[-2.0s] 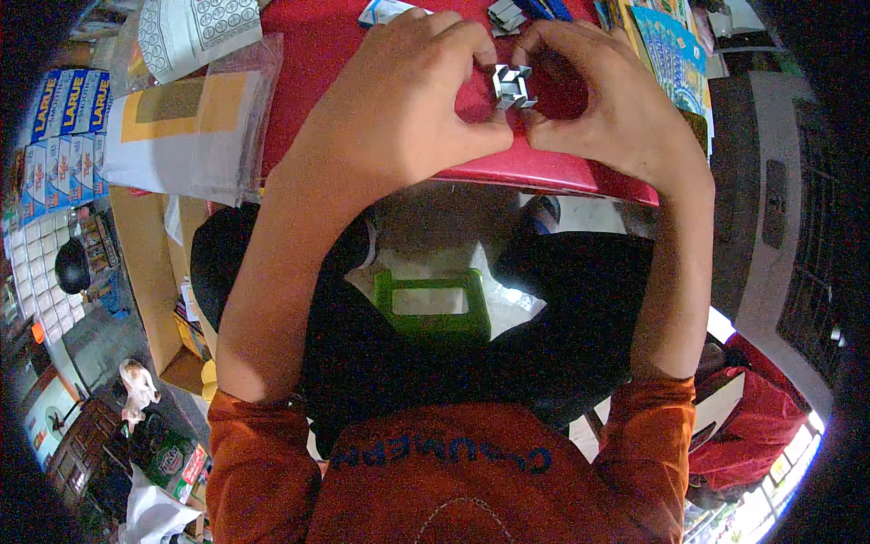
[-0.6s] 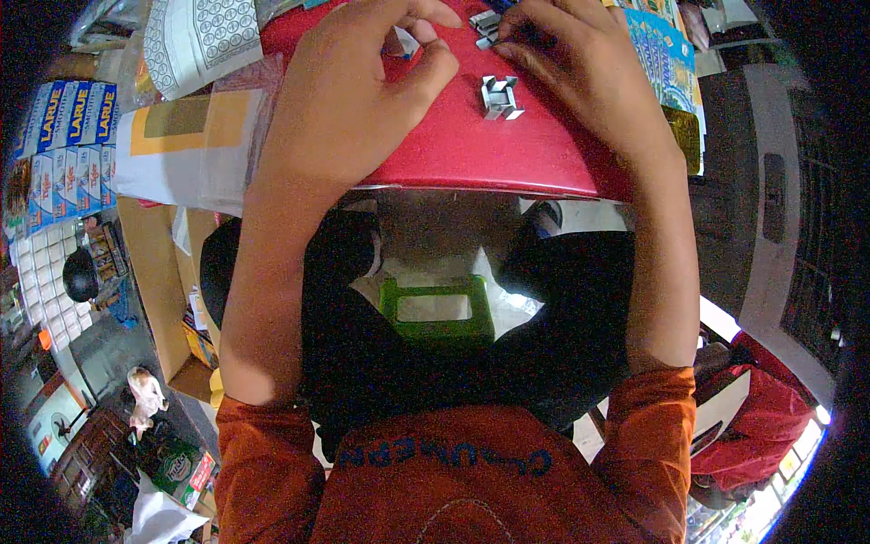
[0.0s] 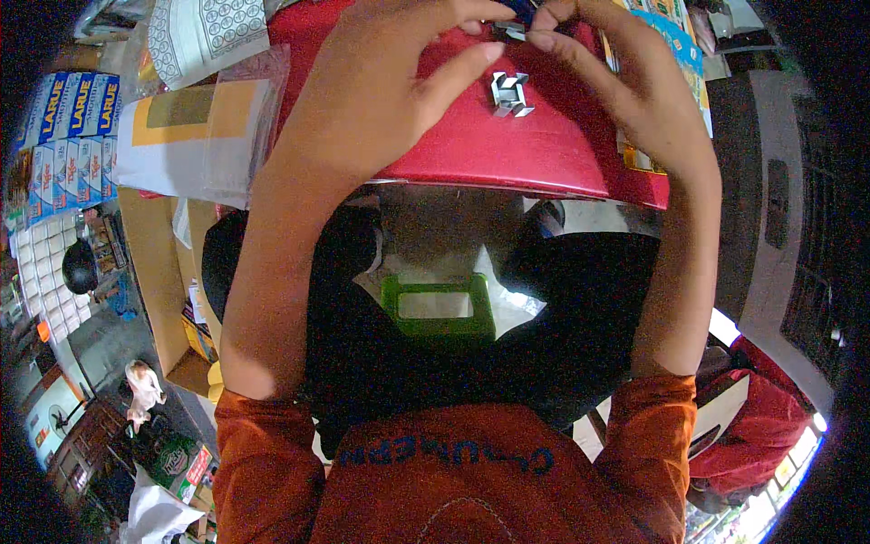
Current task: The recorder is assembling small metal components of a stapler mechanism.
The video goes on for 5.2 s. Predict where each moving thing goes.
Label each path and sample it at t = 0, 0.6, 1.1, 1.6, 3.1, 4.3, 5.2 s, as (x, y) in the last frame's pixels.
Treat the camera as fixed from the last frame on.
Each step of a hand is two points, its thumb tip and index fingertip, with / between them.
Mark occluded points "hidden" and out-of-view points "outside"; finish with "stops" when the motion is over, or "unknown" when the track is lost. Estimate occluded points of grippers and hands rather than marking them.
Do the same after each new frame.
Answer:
silver staple strip: (513, 33) (560, 24) (542, 26) (524, 50) (503, 74) (512, 76) (512, 76)
left hand: (501, 41)/(500, 8) (536, 16)/(525, 3) (524, 17)/(504, 27) (501, 36)/(477, 56) (478, 77)/(469, 65) (483, 44)/(470, 42) (530, 86)/(535, 62)
right hand: (548, 40)/(552, 33) (579, 20)/(573, 18) (562, 50)/(567, 18) (553, 65)/(555, 44) (537, 93)/(536, 68) (600, 89)/(596, 56) (600, 71)/(577, 59)

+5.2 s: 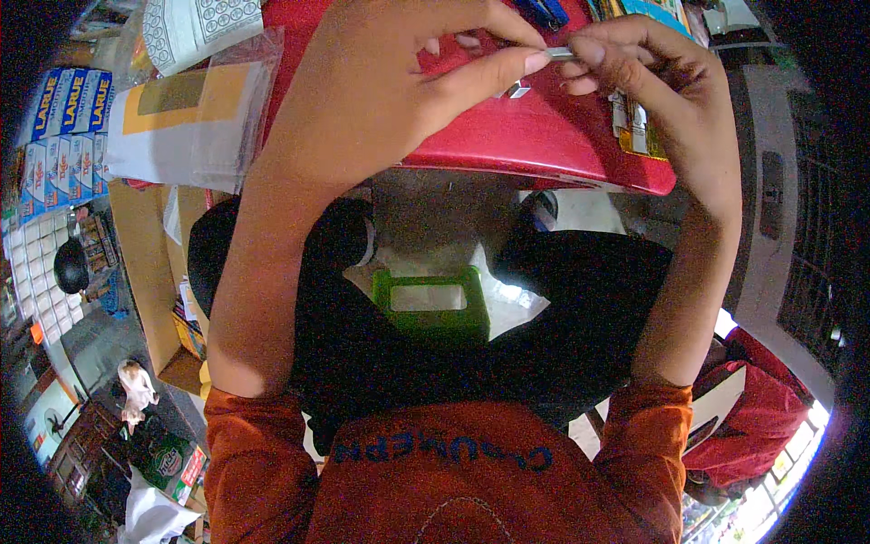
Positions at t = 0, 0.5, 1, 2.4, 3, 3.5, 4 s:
silver staple strip: (559, 53) (549, 53) (529, 78) (517, 87) stops
left hand: (526, 67)/(531, 44) (526, 50)/(517, 55) (486, 89)/(479, 28) (491, 99)/(486, 36) (496, 110)/(479, 53) (501, 112)/(480, 56) (491, 111)/(467, 54)
right hand: (595, 55)/(572, 44) (577, 73)/(563, 44) (553, 96)/(544, 69) (547, 99)/(541, 67) (533, 103)/(534, 54) (541, 110)/(536, 52) (535, 121)/(524, 47)

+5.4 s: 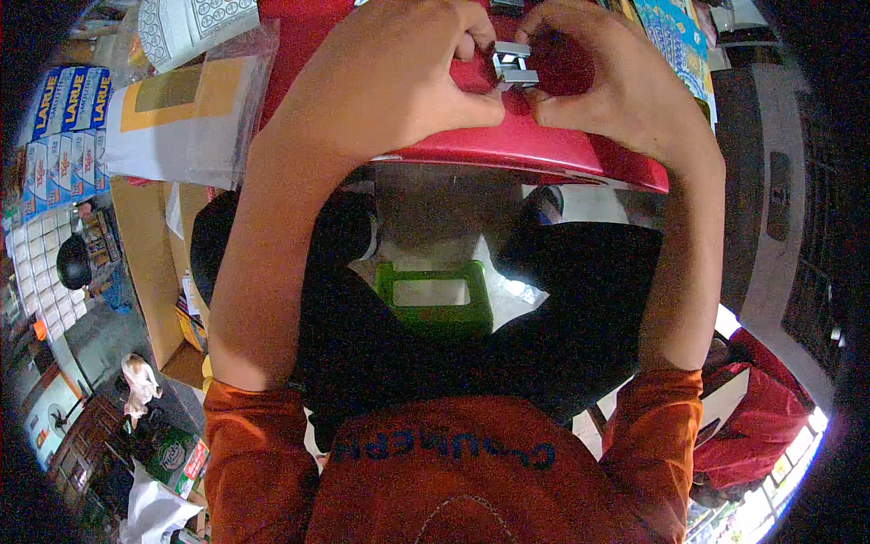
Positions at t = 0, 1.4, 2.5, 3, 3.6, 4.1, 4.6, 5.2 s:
cube-like assembly of staple strips: (514, 65) (500, 65) (488, 66) (507, 59) (516, 26) (519, 34) (522, 41) (521, 53)
left hand: (503, 109)/(472, 45) (491, 108)/(472, 44) (488, 102)/(470, 51) (508, 105)/(499, 41) (513, 78)/outside (498, 93)/(495, 2) (505, 91)/(489, 11) (513, 94)/(508, 27)
right hand: (536, 121)/(538, 42) (535, 122)/(547, 40) (523, 104)/(526, 52) (539, 107)/(541, 43) (545, 69)/(537, 5) (545, 85)/(549, 14) (552, 101)/(552, 16) (548, 94)/(550, 34)

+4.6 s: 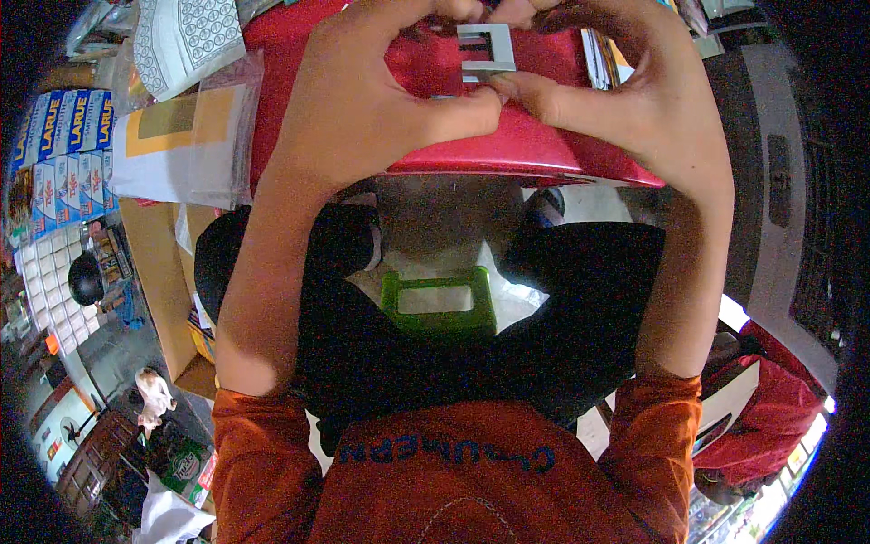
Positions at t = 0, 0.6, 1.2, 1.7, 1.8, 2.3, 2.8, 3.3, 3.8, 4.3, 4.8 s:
cube-like assembly of staple strips: (487, 52) (492, 63) (485, 70) (487, 72) (489, 73) (487, 73) (489, 73) (480, 70) stops
left hand: (480, 102)/(459, 24) (488, 104)/(477, 38) (470, 101)/(458, 48) (484, 98)/(459, 59) (484, 97)/(460, 57) (469, 99)/(461, 51) (478, 100)/(451, 55) (480, 95)/(451, 56) (484, 94)/(452, 57) (451, 94)/(434, 60) (470, 94)/(448, 56)
right hand: (513, 109)/(510, 24) (520, 101)/(520, 40) (510, 111)/(510, 48) (516, 101)/(509, 52) (519, 101)/(510, 54) (516, 107)/(512, 57) (518, 110)/(516, 52) (513, 104)/(515, 45) (507, 109)/(513, 46) (500, 103)/(512, 40) (498, 109)/(513, 32)

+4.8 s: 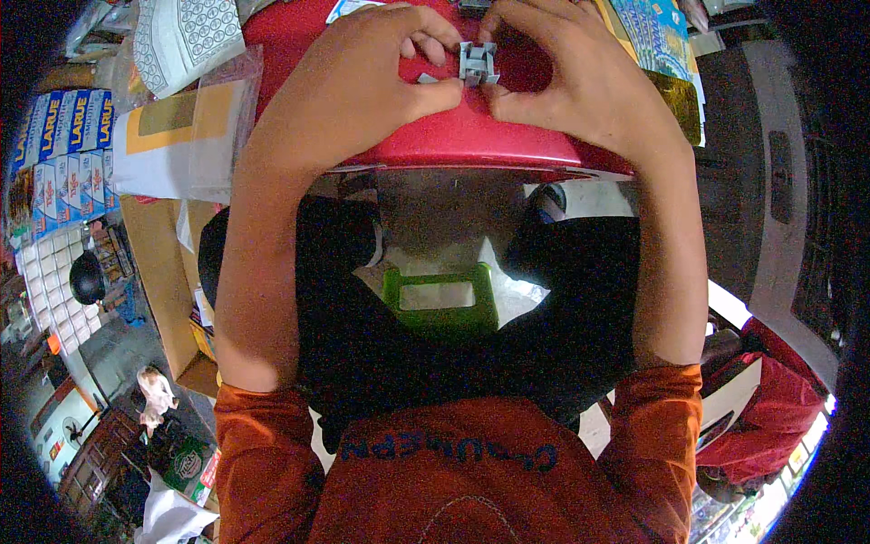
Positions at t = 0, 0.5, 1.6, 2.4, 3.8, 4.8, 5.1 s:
cube-like assembly of staple strips: (477, 63) (476, 63) (477, 46) (398, 36) (398, 27) hidden hidden
short silver staple strip: hidden hidden hidden (494, 113) (481, 49) (480, 80) (481, 81)
short silver staple strip: hidden hidden hidden hidden (426, 62) (426, 62) (449, 77)
left hand: (466, 87)/(445, 50) (461, 88)/(441, 50) (341, 66)/(354, 16) outside outside (420, 60)/(413, 40) (448, 78)/(446, 60)
right hand: (496, 101)/(510, 25) (497, 101)/(506, 26) (447, 72)/(456, 12) outside (508, 54)/(515, 37) (513, 68)/(502, 41) (518, 82)/(510, 62)

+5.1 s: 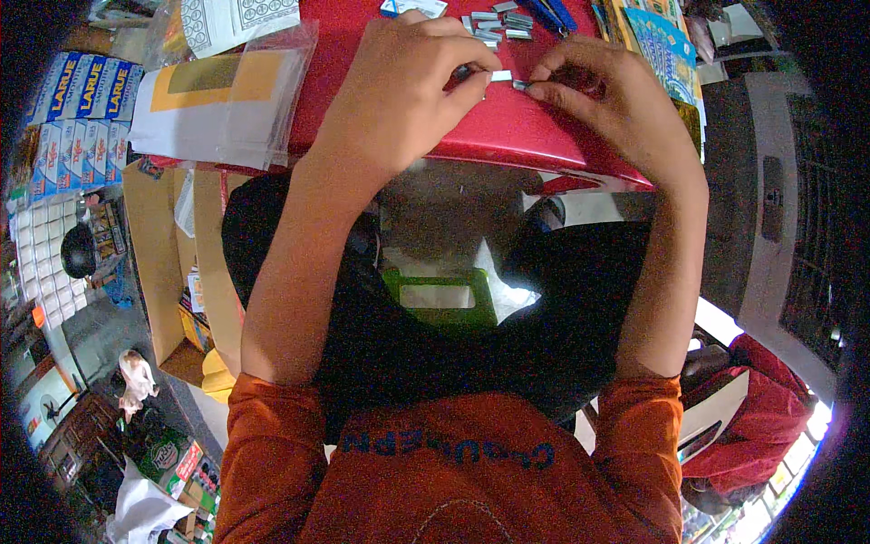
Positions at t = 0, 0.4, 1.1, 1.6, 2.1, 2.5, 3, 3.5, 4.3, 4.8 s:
short silver staple strip: (521, 86) (531, 72) (531, 72) (524, 67) (509, 68) (511, 71) (503, 75) (523, 62) (532, 66) (532, 66)
silver staple strip: hidden hidden hidden hidden hidden hidden (459, 54) (459, 54) (473, 50) (494, 71)
left hand: (491, 79)/(489, 63) (500, 76)/(493, 53) (502, 87)/(497, 66) (504, 78)/(497, 56) (498, 80)/(494, 42) (496, 85)/(491, 41) (478, 63)/(477, 28) (448, 52)/(437, 41) (461, 58)/(445, 52) (465, 64)/(462, 60)
right hand: (549, 91)/(542, 74) (562, 74)/(557, 56) (554, 57)/(550, 48) (549, 76)/(542, 56) (530, 64)/(520, 51) (549, 64)/(534, 53) (530, 77)/(518, 55) (534, 71)/(547, 59) (533, 81)/(528, 55) (524, 85)/(524, 60)

